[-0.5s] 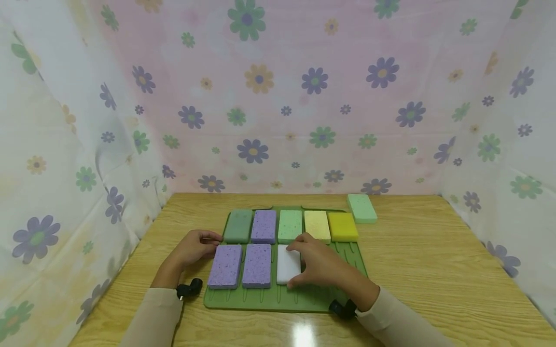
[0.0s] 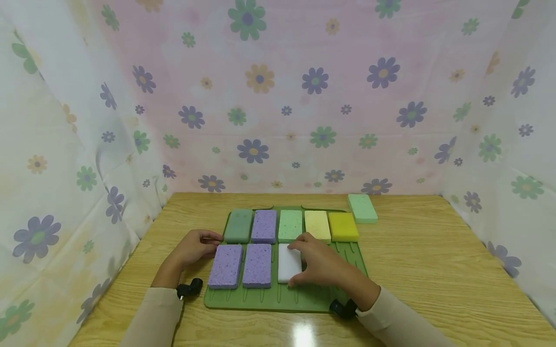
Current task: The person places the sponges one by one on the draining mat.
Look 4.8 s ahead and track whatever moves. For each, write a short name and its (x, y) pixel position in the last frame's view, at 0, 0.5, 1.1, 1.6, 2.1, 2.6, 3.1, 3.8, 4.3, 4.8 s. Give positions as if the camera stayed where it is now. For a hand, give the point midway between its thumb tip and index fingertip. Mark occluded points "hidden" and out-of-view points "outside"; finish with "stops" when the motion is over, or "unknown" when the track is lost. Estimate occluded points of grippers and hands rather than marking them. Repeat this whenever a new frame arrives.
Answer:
right hand: (292, 267) (292, 269) (292, 268) (294, 261) (306, 240) (324, 221) (345, 208) (363, 207) (365, 212) (368, 220)

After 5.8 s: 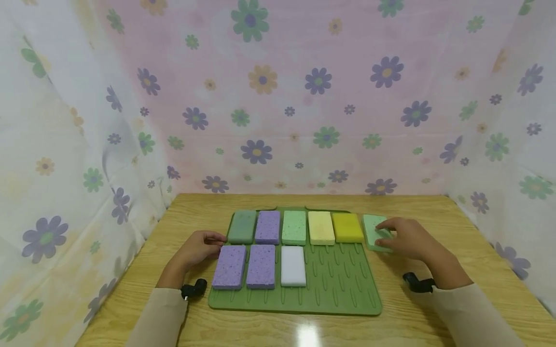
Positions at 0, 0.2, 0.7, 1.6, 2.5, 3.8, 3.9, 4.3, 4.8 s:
light green sponge: (379, 232) (379, 232) (379, 232) (380, 229) (360, 235) (329, 263) (329, 265) (328, 265) hidden
right hand: (380, 237) (381, 230) (387, 233) (388, 228) (368, 240) (338, 269) stops

